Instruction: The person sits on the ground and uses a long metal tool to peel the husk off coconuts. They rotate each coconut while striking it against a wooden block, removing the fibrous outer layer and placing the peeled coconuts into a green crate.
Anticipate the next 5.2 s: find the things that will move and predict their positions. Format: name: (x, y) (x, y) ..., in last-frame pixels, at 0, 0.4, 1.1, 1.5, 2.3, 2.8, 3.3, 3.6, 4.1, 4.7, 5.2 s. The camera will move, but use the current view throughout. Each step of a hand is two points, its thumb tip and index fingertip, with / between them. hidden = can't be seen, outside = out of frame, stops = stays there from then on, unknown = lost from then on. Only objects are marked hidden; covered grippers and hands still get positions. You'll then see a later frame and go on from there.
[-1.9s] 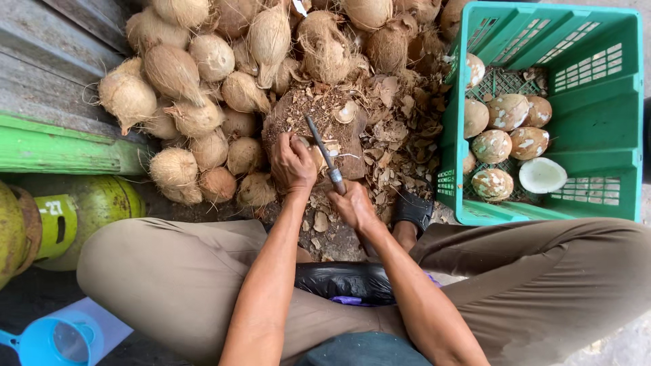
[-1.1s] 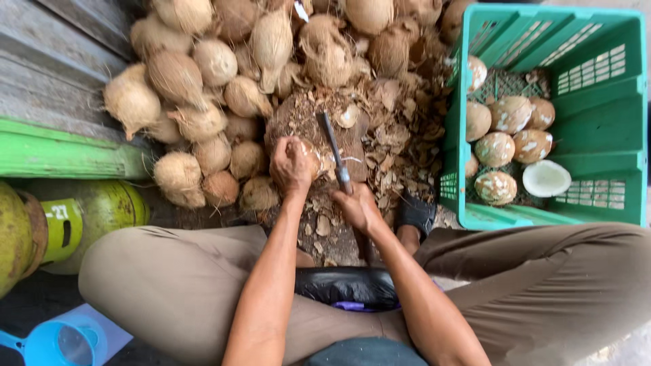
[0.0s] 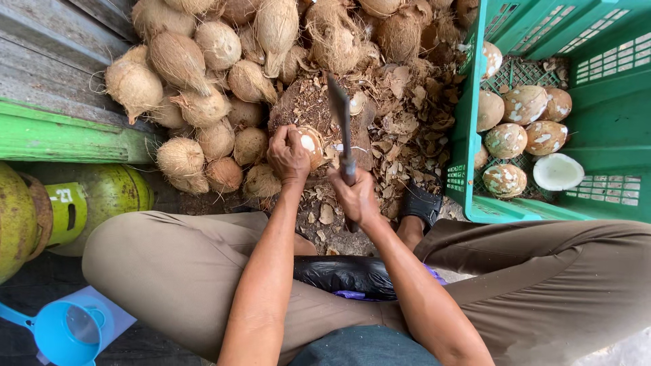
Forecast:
long metal machete with wooden handle: (347, 161) (344, 156) (338, 161) (332, 161) (339, 156) (336, 160) (339, 162) (334, 163) (342, 163) (334, 168) (335, 164)
left hand: (289, 131)/(296, 138) (290, 130)/(296, 135) (291, 127)/(296, 131) (289, 128)/(295, 136) (282, 134)/(287, 137) (277, 130)/(281, 142) (277, 134)/(281, 145) (276, 135)/(280, 144) (277, 132)/(281, 145) (289, 130)/(295, 141) (291, 125)/(297, 130)

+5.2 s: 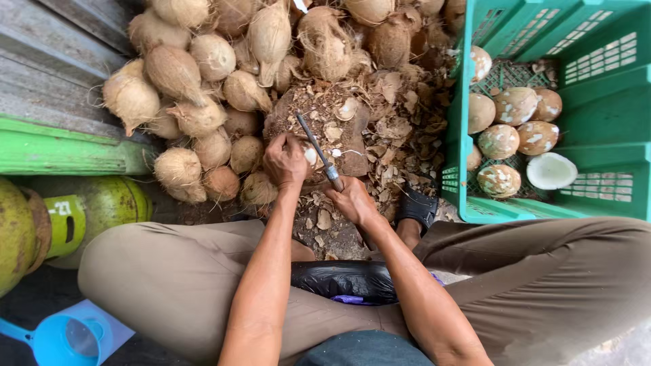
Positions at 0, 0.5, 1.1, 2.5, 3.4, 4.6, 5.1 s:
long metal machete with wooden handle: (330, 171) (331, 174) (333, 170) (325, 169) (351, 161) (338, 165) (340, 171)
peeled coconut with white patches: (300, 156) (296, 158) (298, 151) (292, 155) (285, 138) (302, 141) (298, 150)
left hand: (285, 134)/(291, 139) (286, 134)/(275, 139) (284, 131)/(289, 138) (299, 148)/(273, 132) (294, 143)/(270, 120) (289, 117)/(297, 136) (299, 125)/(293, 128)
right hand: (323, 189)/(333, 200) (329, 191)/(335, 197) (323, 185)/(329, 197) (318, 189)/(330, 199) (337, 181)/(349, 188) (330, 175)/(342, 190) (340, 189)/(347, 197)

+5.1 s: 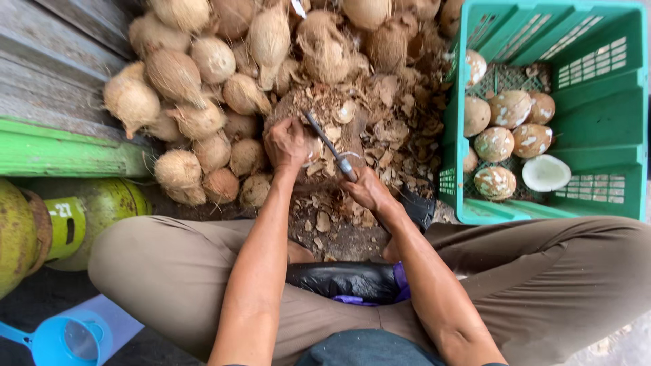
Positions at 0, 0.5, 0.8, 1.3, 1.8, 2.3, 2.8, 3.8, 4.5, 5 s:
long metal machete with wooden handle: (343, 165) (348, 170) (340, 157) (346, 160) (356, 145) (338, 163) (358, 151) (367, 151) (346, 165) (341, 163)
left hand: (303, 120)/(298, 123) (299, 123)/(300, 128) (296, 117)/(301, 133) (297, 117)/(301, 130) (292, 120)/(299, 127) (300, 132)/(304, 134) (300, 126)/(301, 131) (316, 144)/(295, 129) (305, 115)/(297, 124) (304, 112)/(298, 121)
right hand: (342, 182)/(349, 190) (344, 188)/(348, 192) (331, 169)/(346, 182) (341, 181)/(348, 180) (360, 171)/(372, 173) (331, 181)/(337, 188) (354, 177)/(366, 175) (355, 167)/(363, 175) (338, 179)/(349, 193) (337, 173)/(339, 186)

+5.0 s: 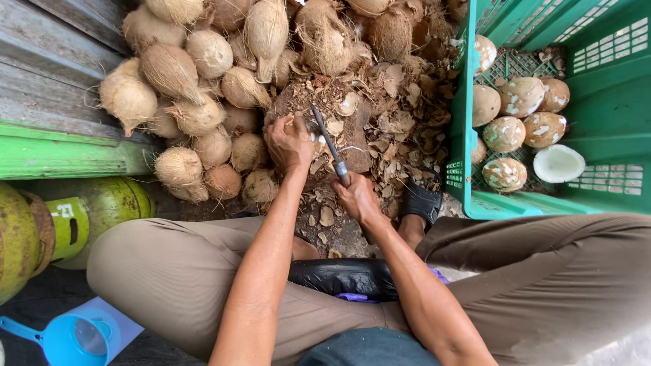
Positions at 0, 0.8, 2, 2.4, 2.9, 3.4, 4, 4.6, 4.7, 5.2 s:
long metal machete with wooden handle: (340, 168) (351, 165) (337, 168) (359, 151) (355, 153) (352, 158) (356, 167) (359, 167) (360, 162) (355, 173)
peeled coconut with white patches: (301, 139) (303, 142) (287, 151) (294, 152) (297, 157) (307, 151) (319, 142) stops
left hand: (302, 115)/(296, 124) (301, 115)/(296, 126) (287, 138)/(277, 134) (310, 164)/(272, 121) (318, 172)/(289, 130) (312, 151)/(299, 141) (313, 118)/(312, 120) stops
right hand: (336, 178)/(338, 191) (347, 184)/(359, 189) (334, 188)/(347, 195) (353, 169)/(357, 180) (347, 171)/(356, 182) (347, 180)/(358, 190) (350, 181)/(360, 193) (353, 178)/(361, 192) (352, 176)/(363, 190) (352, 181)/(357, 191)

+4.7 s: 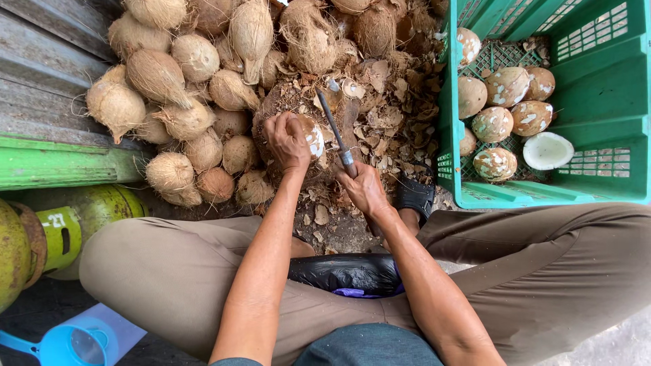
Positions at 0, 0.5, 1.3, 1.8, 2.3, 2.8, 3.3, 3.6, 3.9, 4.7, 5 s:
long metal machete with wooden handle: (346, 157) (341, 168) (348, 155) (348, 153) (345, 155) (344, 158) (343, 155) (339, 158) (342, 161) (314, 155) (357, 105)
peeled coconut with white patches: (303, 138) (303, 143) (287, 131) (277, 126) (283, 137) (328, 128) (505, 150) (475, 161) (474, 162) stops
left hand: (292, 119)/(294, 120) (292, 118)/(294, 121) (265, 117)/(284, 112) (241, 115)/(288, 111) (269, 119)/(284, 127) (337, 121)/(317, 116) (515, 188)/(516, 119) (482, 184)/(480, 152) (480, 167)/(476, 161) (204, 111)/(195, 105) (167, 129)/(161, 124)
right hand: (338, 170)/(350, 184) (338, 176)/(345, 186) (339, 170)/(348, 182) (339, 170)/(346, 178) (337, 172)/(349, 181) (338, 177)/(344, 183) (336, 170)/(341, 176) (333, 170)/(337, 180) (334, 172)/(341, 182) (311, 175)/(324, 179) (350, 125)/(355, 124)

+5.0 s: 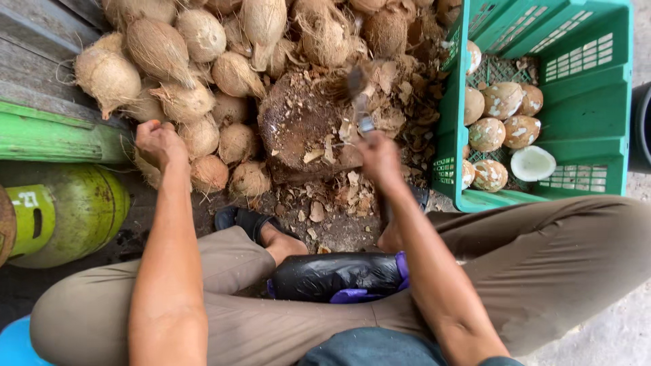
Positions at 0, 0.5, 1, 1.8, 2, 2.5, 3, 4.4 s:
long metal machete with wooden handle: (364, 124) (383, 147) (362, 152) (341, 186) (386, 166) (388, 174) (344, 191) (360, 180)
brown pointed husked coconut: (159, 51) (159, 51) (159, 51) (156, 71) (167, 88) (298, 180) (295, 172) (300, 168)
left hand: (169, 127)/(164, 122) (199, 134)/(185, 129) (190, 116)/(142, 115) (188, 74)/(103, 53) (204, 96)/(107, 60) (320, 186)/(292, 147) (290, 148)/(290, 148) (300, 147)/(276, 139)
right hand: (356, 142)/(360, 142) (359, 166)/(371, 182) (345, 168)/(354, 176) (341, 203)/(350, 205) (374, 185)/(382, 191) (371, 192)/(375, 196) (336, 203)/(344, 214) (347, 198)/(357, 210)

